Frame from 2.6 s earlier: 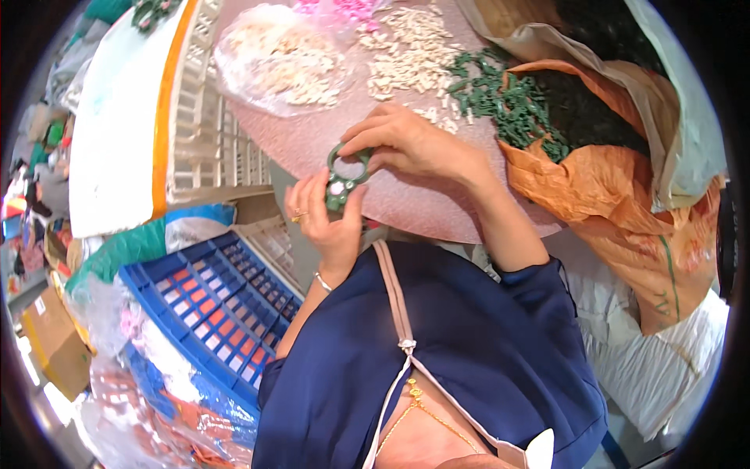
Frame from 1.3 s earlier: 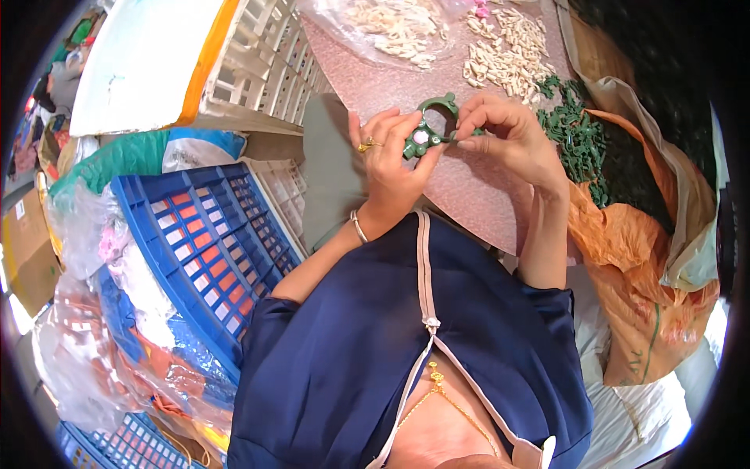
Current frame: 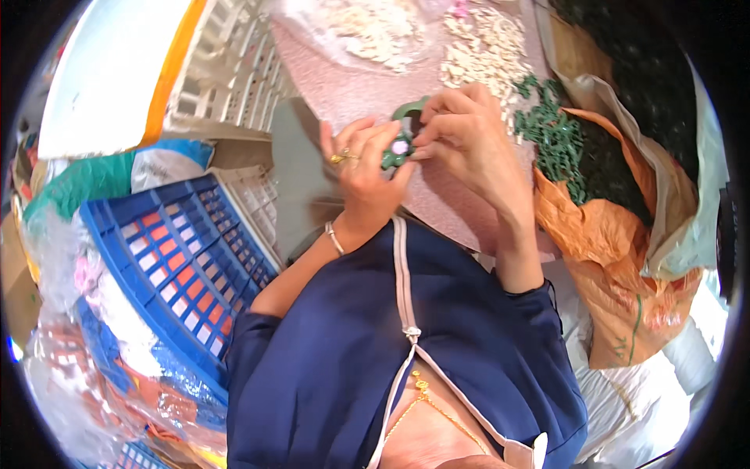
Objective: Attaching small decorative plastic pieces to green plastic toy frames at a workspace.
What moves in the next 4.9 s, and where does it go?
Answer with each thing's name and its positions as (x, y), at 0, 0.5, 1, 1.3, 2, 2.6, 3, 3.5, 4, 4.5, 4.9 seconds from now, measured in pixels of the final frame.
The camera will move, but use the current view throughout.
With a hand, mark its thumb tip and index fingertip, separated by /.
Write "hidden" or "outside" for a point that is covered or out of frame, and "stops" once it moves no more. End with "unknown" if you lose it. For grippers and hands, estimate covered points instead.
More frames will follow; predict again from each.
green bear-shaped plastic toy frame: (403, 134) (409, 131) (411, 130) (413, 132) (417, 137) (425, 140) (419, 131) (406, 139) (390, 63) (439, 90) (452, 107)
small green plastic piece: hidden hidden (510, 117) (440, 122) (420, 126) hidden hidden hidden hidden hidden hidden
left hand: (411, 156)/(399, 127) (412, 153)/(398, 124) (417, 152)/(392, 115) (421, 150)/(386, 109) (427, 152)/(396, 110) (429, 154)/(405, 113) (424, 150)/(394, 107) (411, 153)/(391, 119) (353, 68)/(396, 76) (405, 92)/(431, 81) (415, 119)/(418, 55)
right hand: (422, 150)/(430, 143) (515, 115)/(528, 110) (512, 103)/(514, 100) (448, 124)/(450, 116) (432, 125)/(427, 123) (421, 117)/(416, 113) (421, 91)/(408, 81) (410, 83)/(415, 37) (480, 62)/(466, 38) (497, 65)/(438, 61) (548, 72)/(456, 47)

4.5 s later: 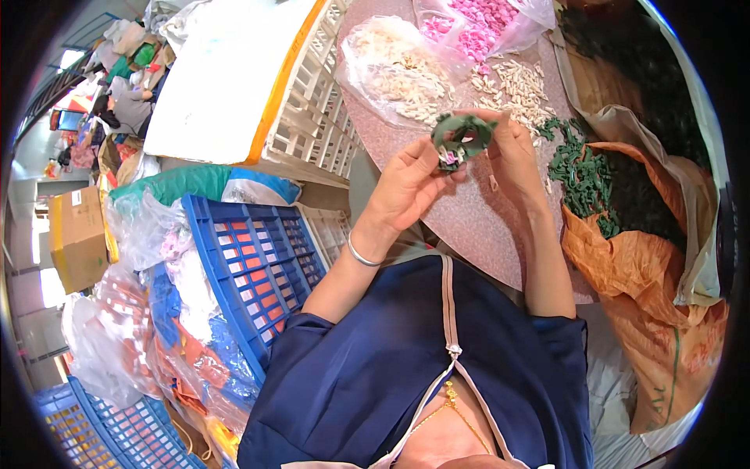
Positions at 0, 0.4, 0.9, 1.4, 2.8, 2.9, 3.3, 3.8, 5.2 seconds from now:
green bear-shaped plastic toy frame: (459, 140) (467, 152) (452, 143) outside outside stops
bunch of small green plastic pieces: hidden hidden hidden hidden (553, 129) (551, 128) (542, 125) (537, 128) (543, 132)
left hand: (428, 142)/(452, 133) (443, 165)/(432, 113) (445, 161)/(437, 111) (275, 8)/(301, 11) (460, 178)/(462, 164) (460, 176)/(461, 162) (460, 177)/(458, 160) (460, 173)/(446, 140) (455, 179)/(445, 153)
right hand: (497, 110)/(457, 116) (535, 105)/(463, 102) (473, 129)/(460, 117) (495, 115)/(484, 103) (564, 144)/(570, 134) (562, 140)/(569, 131) (545, 134)/(554, 135) (540, 138)/(547, 129) (570, 41)/(575, 26)

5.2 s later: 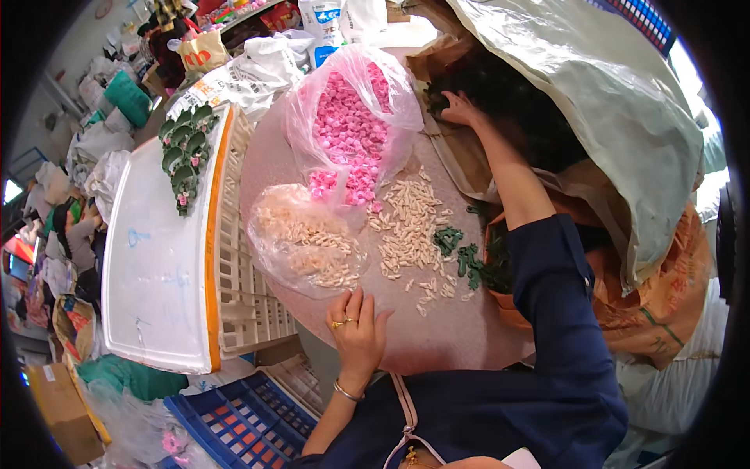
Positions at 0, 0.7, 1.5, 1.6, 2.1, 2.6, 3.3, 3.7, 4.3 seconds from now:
green bear-shaped plastic toy frame: hidden hidden (350, 326) (350, 323) (369, 332) (388, 342) (346, 316) (339, 313) (361, 315)
green bear-shaped plastic toy frame: hidden hidden (373, 292) (373, 292) (388, 299) (403, 324) (391, 320) stops
green bear-shaped plastic toy frame: hidden hidden (406, 348) (425, 316) (443, 303) (453, 300) (444, 316) stops
left hand: (387, 313)/(370, 297) (383, 300)/(366, 287) (348, 303)/(339, 296) (351, 301)/(346, 293) (391, 327)/(392, 298) (383, 287)/(386, 278) (395, 326)/(385, 314) (382, 327)/(356, 304) (384, 330)/(343, 303)
right hand: (441, 113)/(441, 92) (445, 126)/(441, 114) (403, 313)/(395, 291) (438, 294)/(445, 276) (456, 305)/(462, 296) (463, 300)/(467, 294) (428, 330)/(428, 316) (414, 328)/(413, 313) (428, 242)/(423, 236)

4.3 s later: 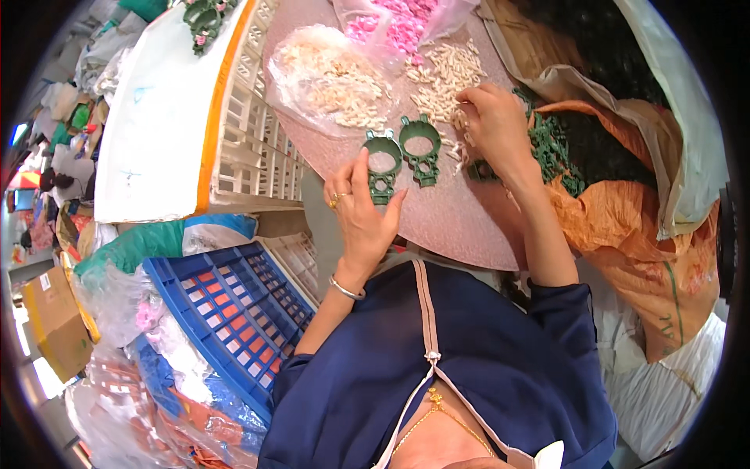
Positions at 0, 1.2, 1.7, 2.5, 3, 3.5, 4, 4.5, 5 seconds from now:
green bear-shaped plastic toy frame: (381, 166) (393, 147) (394, 145) (390, 145) (392, 144) (390, 145) (390, 143) (388, 142) (382, 141)
left hand: (402, 195)/(363, 150) (392, 179)/(358, 147) (401, 179)/(362, 146) (396, 176)/(359, 146) (399, 176)/(360, 145) (396, 173)/(360, 144) (395, 173)/(359, 144) (402, 175)/(358, 140) (389, 170)/(360, 140)
right hand: (468, 109)/(463, 102) (392, 159)/(402, 157) (432, 69)/(432, 66) (436, 63)/(431, 60) (426, 77)/(430, 73) (380, 27)/(372, 9) (395, 35)/(394, 33) (429, 56)/(430, 56) (492, 109)/(492, 100)

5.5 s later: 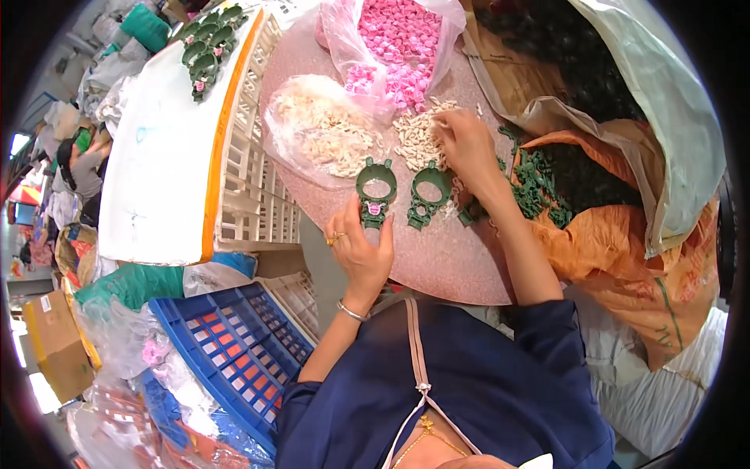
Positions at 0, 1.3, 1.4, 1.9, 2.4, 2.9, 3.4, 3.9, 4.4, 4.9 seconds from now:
small pink plastic decoration: hidden hidden hidden hidden hidden hidden (496, 180) (485, 204) stops
left hand: (386, 218)/(355, 191) (422, 230)/(407, 202) (422, 232)/(407, 204) (420, 230)/(388, 212) (414, 226)/(398, 210) (429, 234)/(411, 206) (423, 233)/(415, 210) (431, 238)/(416, 211) (430, 238)/(416, 213) (425, 231)/(410, 210)
right hand: (437, 129)/(437, 119) (453, 158)/(454, 152) (450, 160)/(451, 154) (450, 153)/(449, 144) (422, 98)/(425, 86) (445, 213)/(430, 205) (499, 174)/(493, 166) (490, 205)/(490, 200) (482, 204)/(490, 204) (484, 199)/(487, 192)

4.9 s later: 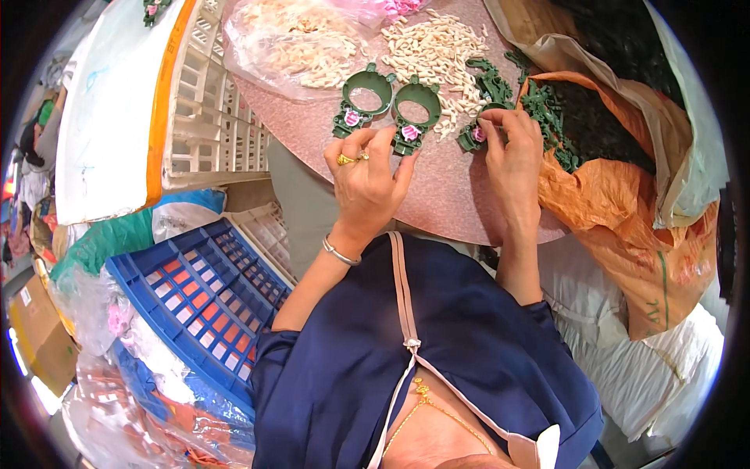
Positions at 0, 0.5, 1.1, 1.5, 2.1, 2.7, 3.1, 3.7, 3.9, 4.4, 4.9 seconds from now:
green bear-shaped plastic toy frame: (414, 115) (421, 122) (426, 150) (428, 136) (412, 122) (416, 118) stops
green bear-shaped plastic toy frame: (482, 129) (484, 127) (484, 127) (484, 127) (495, 130) (501, 135) (481, 163) (476, 168) (469, 165) (459, 161) (397, 126)
small pink plastic decoration: (410, 132) (418, 139) (424, 152) (418, 150) (404, 141) (409, 137) (409, 137) (409, 137) (409, 137) (409, 137) hidden
small pink plastic decoration: (478, 134) (479, 134) (480, 135) (481, 136) (476, 135) (482, 143) (455, 168) (451, 170) (449, 173) (432, 168) (380, 147)
left hand: (412, 156)/(396, 129) (410, 158)/(397, 132) (415, 171)/(415, 141) (414, 167)/(406, 140) (405, 159)/(394, 135) (423, 172)/(405, 143) (458, 191)/(448, 152) (433, 185)/(444, 152) (431, 183)/(442, 156) (439, 180)/(422, 157) (400, 158)/(359, 131)
right hand: (483, 126)/(488, 119) (432, 138)/(438, 132) (437, 143)/(438, 137) (488, 126)/(481, 113) (471, 150)/(484, 128) (516, 121)/(524, 113) (490, 145)/(493, 133) (456, 178)/(465, 174) (454, 178)/(464, 174) (445, 160)/(494, 108) (456, 131)/(463, 126)

